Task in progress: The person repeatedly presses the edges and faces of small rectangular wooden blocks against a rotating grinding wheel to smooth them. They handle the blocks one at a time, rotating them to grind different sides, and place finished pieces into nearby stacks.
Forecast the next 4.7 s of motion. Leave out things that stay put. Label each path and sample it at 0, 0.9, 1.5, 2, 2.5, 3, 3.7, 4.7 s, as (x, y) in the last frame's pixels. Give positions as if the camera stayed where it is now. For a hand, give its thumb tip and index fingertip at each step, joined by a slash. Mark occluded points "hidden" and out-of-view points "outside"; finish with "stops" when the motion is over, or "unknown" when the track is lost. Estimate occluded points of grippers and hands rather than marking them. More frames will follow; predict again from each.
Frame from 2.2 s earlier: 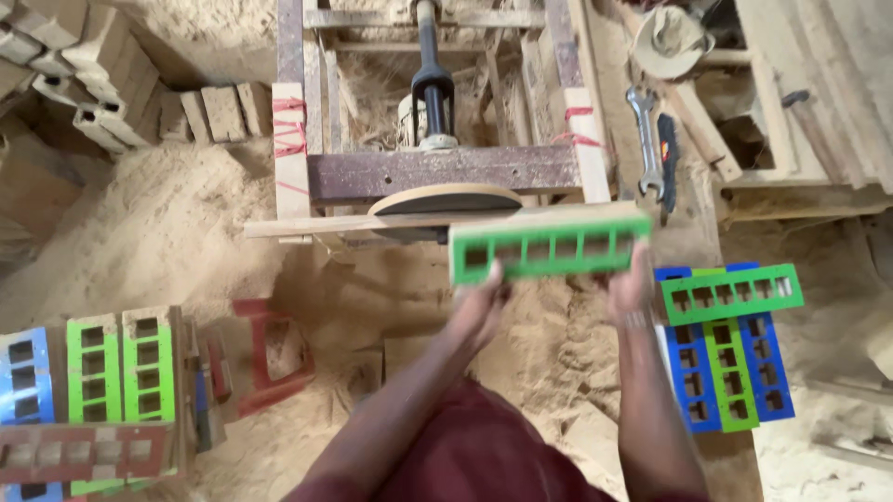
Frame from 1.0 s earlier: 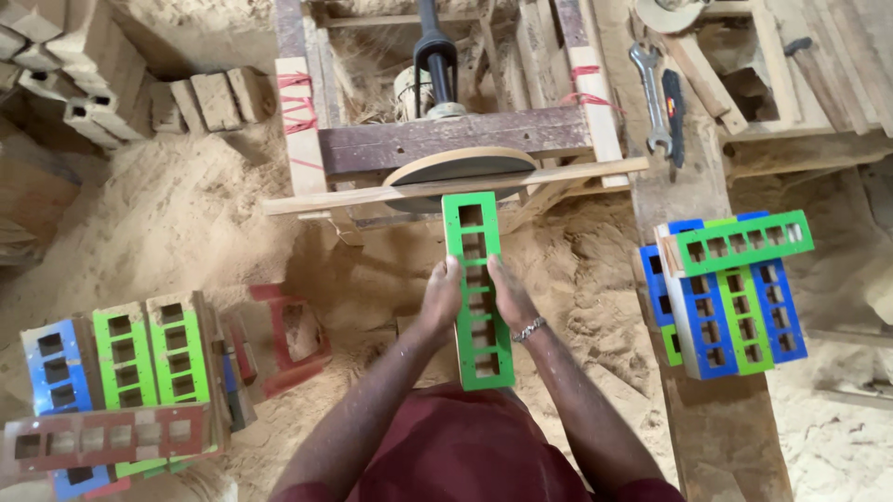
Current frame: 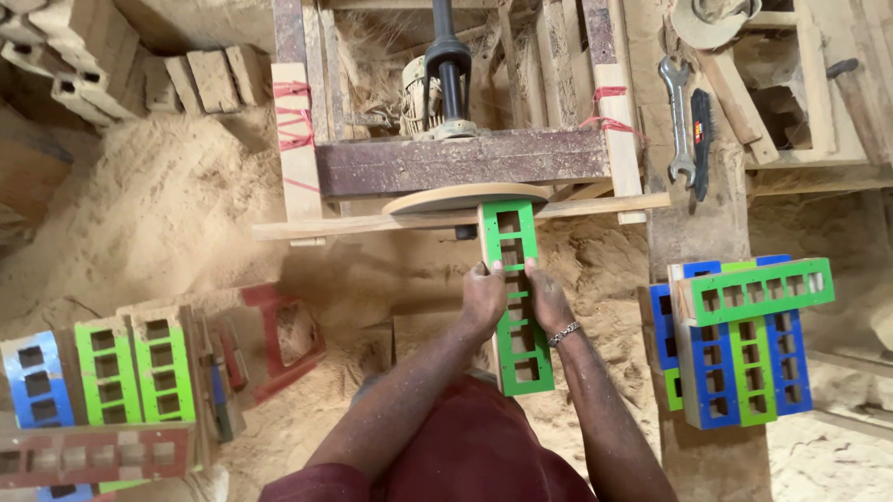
green-faced wooden block with six square holes: (515, 297) (518, 359) (462, 334) (449, 308) (486, 296) (516, 293) (551, 358) (410, 303)
left hand: (498, 261)/(509, 270) (503, 379)/(502, 336) (442, 290)/(447, 293) (430, 254)/(441, 268) (469, 248)/(477, 263) (499, 249)/(502, 268) (542, 382)/(541, 334) (349, 311)/(352, 297)
right hand: (533, 260)/(512, 278) (533, 372)/(531, 339) (483, 292)/(468, 283) (461, 253)/(440, 270) (502, 247)/(479, 263) (533, 244)/(512, 260) (573, 370)/(565, 335) (509, 316)/(502, 303)

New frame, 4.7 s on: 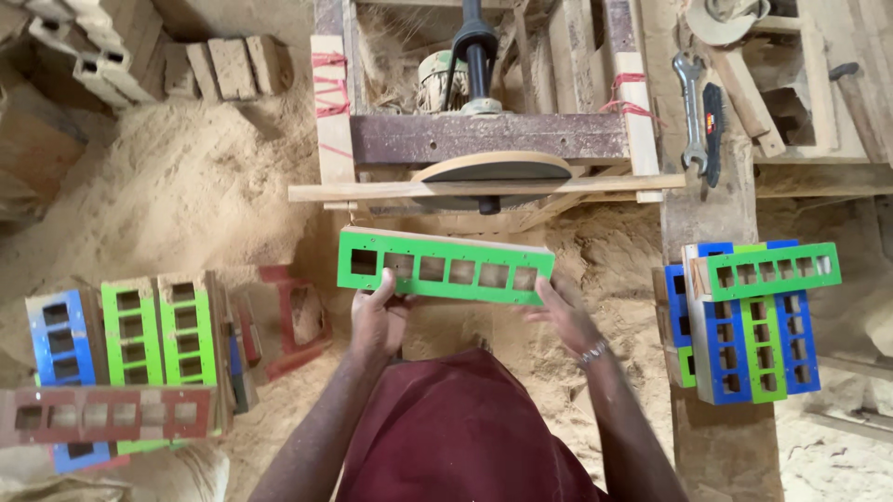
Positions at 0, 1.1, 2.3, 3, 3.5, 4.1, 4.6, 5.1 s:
green-faced wooden block with six square holes: (445, 265) (438, 206) (549, 190) (598, 186) (641, 273) (580, 291) (544, 302) (557, 293)
left hand: (386, 271)/(387, 260) (399, 211)/(399, 208) (512, 199)/(506, 195) (566, 189)/(563, 198) (588, 287)/(582, 259) (518, 317)/(513, 301) (527, 325)/(506, 276) (548, 290)/(552, 272)
right hand: (543, 276)/(532, 269) (532, 195)/(513, 220) (637, 178)/(615, 198) (686, 172)/(659, 190) (743, 303)/(697, 267) (674, 325)/(650, 306) (556, 320)/(579, 282) (593, 359)/(607, 306)

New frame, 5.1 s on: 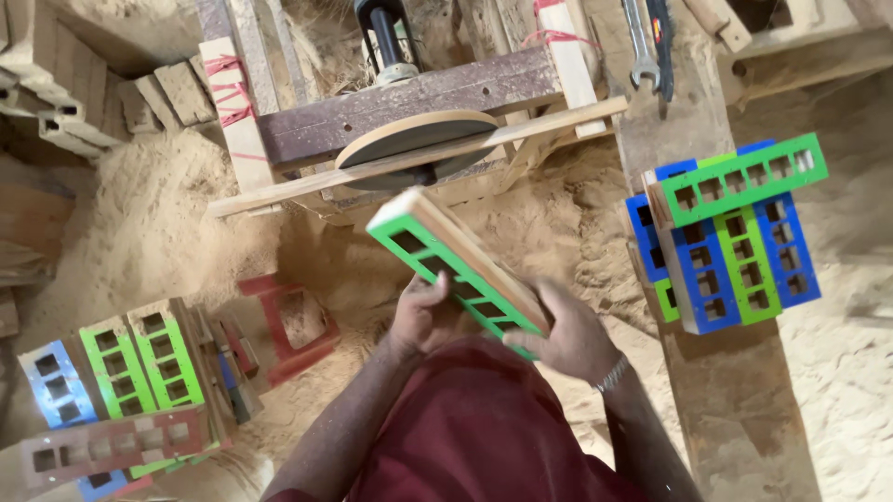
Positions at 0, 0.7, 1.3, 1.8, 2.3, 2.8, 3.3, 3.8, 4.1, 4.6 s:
green-faced wooden block with six square holes: (460, 275) (474, 277) (412, 224) (367, 169) (378, 175) (422, 165) (462, 150) (525, 128) (580, 174) (633, 277)
left hand: (447, 274)/(457, 252) (430, 311)/(438, 276) (360, 251)/(385, 243) (328, 174)/(339, 175) (342, 179)/(358, 190) (387, 170)/(405, 184) (427, 154)/(444, 170) (497, 130)/(505, 135) (533, 206)/(549, 214) (554, 246)/(572, 267)
right hand: (505, 338)/(522, 277) (537, 304)/(529, 284) (514, 204)/(494, 201) (451, 144)/(445, 153) (464, 148)/(462, 159) (511, 142)/(501, 154) (554, 125)/(542, 138) (619, 99)/(596, 114) (717, 187)/(678, 175) (746, 339)/(730, 319)

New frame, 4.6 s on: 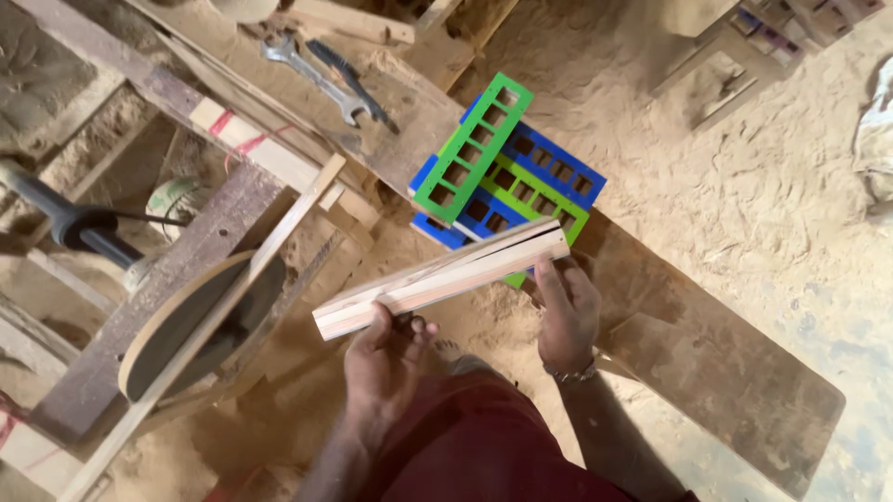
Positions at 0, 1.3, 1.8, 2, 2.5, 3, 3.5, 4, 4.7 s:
green-faced wooden block with six square holes: (441, 279) (415, 380) (395, 383) (385, 396) (305, 457) (209, 435) (197, 432) (233, 394) (298, 293)
left hand: (370, 301)/(397, 304) (366, 392)/(387, 396) (344, 401)/(366, 403) (323, 413)/(343, 412) outside/(294, 496) (191, 476)/(198, 474) (181, 470)/(186, 466) (215, 429)/(229, 423) (283, 324)/(291, 324)
right hand: (546, 264)/(532, 252) (530, 363)/(516, 345) (502, 353)/(485, 335) (468, 384)/(456, 349) (367, 384)/(359, 385) (257, 359)/(263, 384) (239, 362)/(245, 362) (274, 315)/(281, 339) (335, 218)/(342, 244)

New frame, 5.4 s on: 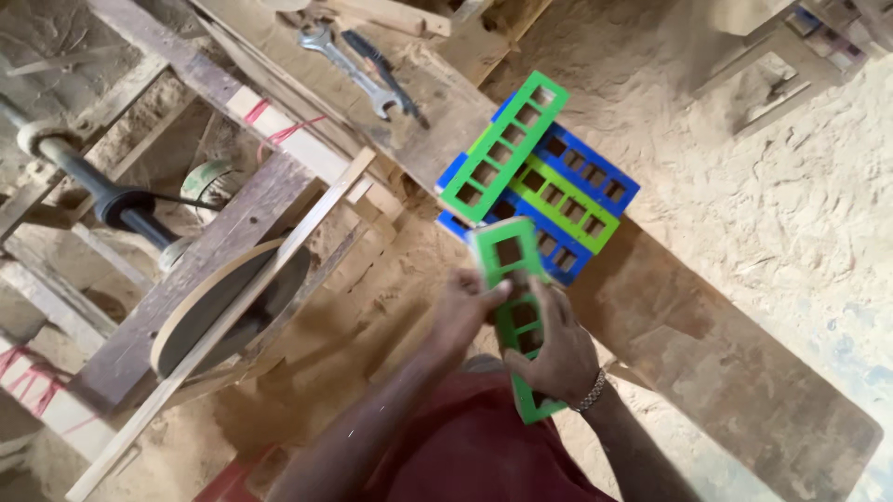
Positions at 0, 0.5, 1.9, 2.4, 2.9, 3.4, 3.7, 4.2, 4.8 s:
green-faced wooden block with six square holes: (519, 315) (530, 193) (563, 162) stops
red-faced wooden block with six square holes: hidden hidden outside outside outside (290, 405) (314, 400) (230, 376) (247, 351)
left hand: (505, 284)/(488, 277) (473, 207)/(466, 176) outside unknown
right hand: (509, 351)/(543, 277) (518, 215)/(548, 184) (449, 359)/(451, 347) (471, 347)/(479, 331) (423, 364)/(424, 348) (366, 411)/(361, 392) (379, 406)/(360, 394) (267, 321)/(274, 345) (282, 283)/(300, 307)

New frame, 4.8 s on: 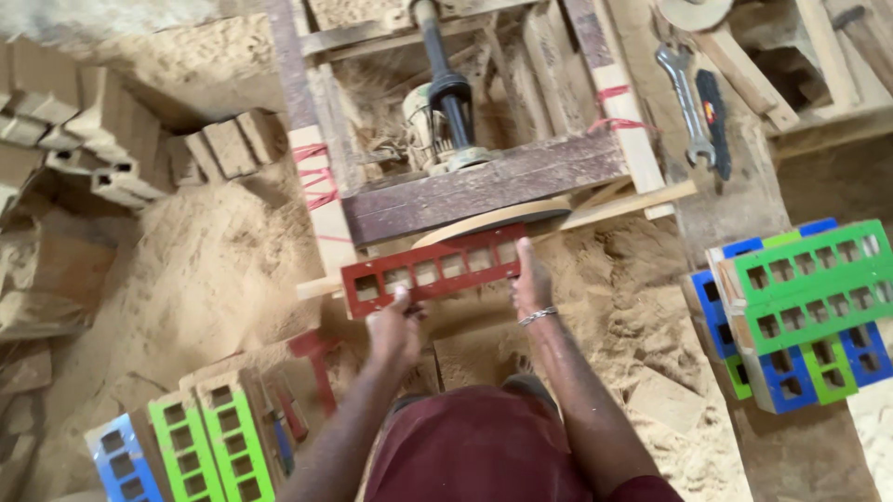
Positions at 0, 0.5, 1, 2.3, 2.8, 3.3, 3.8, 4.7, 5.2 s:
red-faced wooden block with six square holes: (435, 269) (544, 235) (606, 272) (470, 260) (563, 234) (610, 255) (555, 349) (521, 316) (573, 303)
left hand: (402, 291)/(409, 293) (513, 254)/(519, 263) (558, 304)/(560, 304) (436, 280)/(441, 279) (535, 257)/(543, 258) (548, 289)/(554, 288) (547, 364)/(531, 322) (492, 282)/(505, 286) (547, 270)/(555, 272)
right hand: (525, 241)/(520, 269) (636, 204)/(623, 233) (727, 257)/(685, 250) (558, 227)/(549, 249) (653, 201)/(639, 225) (714, 236)/(696, 242) (583, 344)/(579, 312) (533, 271)/(514, 283) (583, 259)/(561, 276)

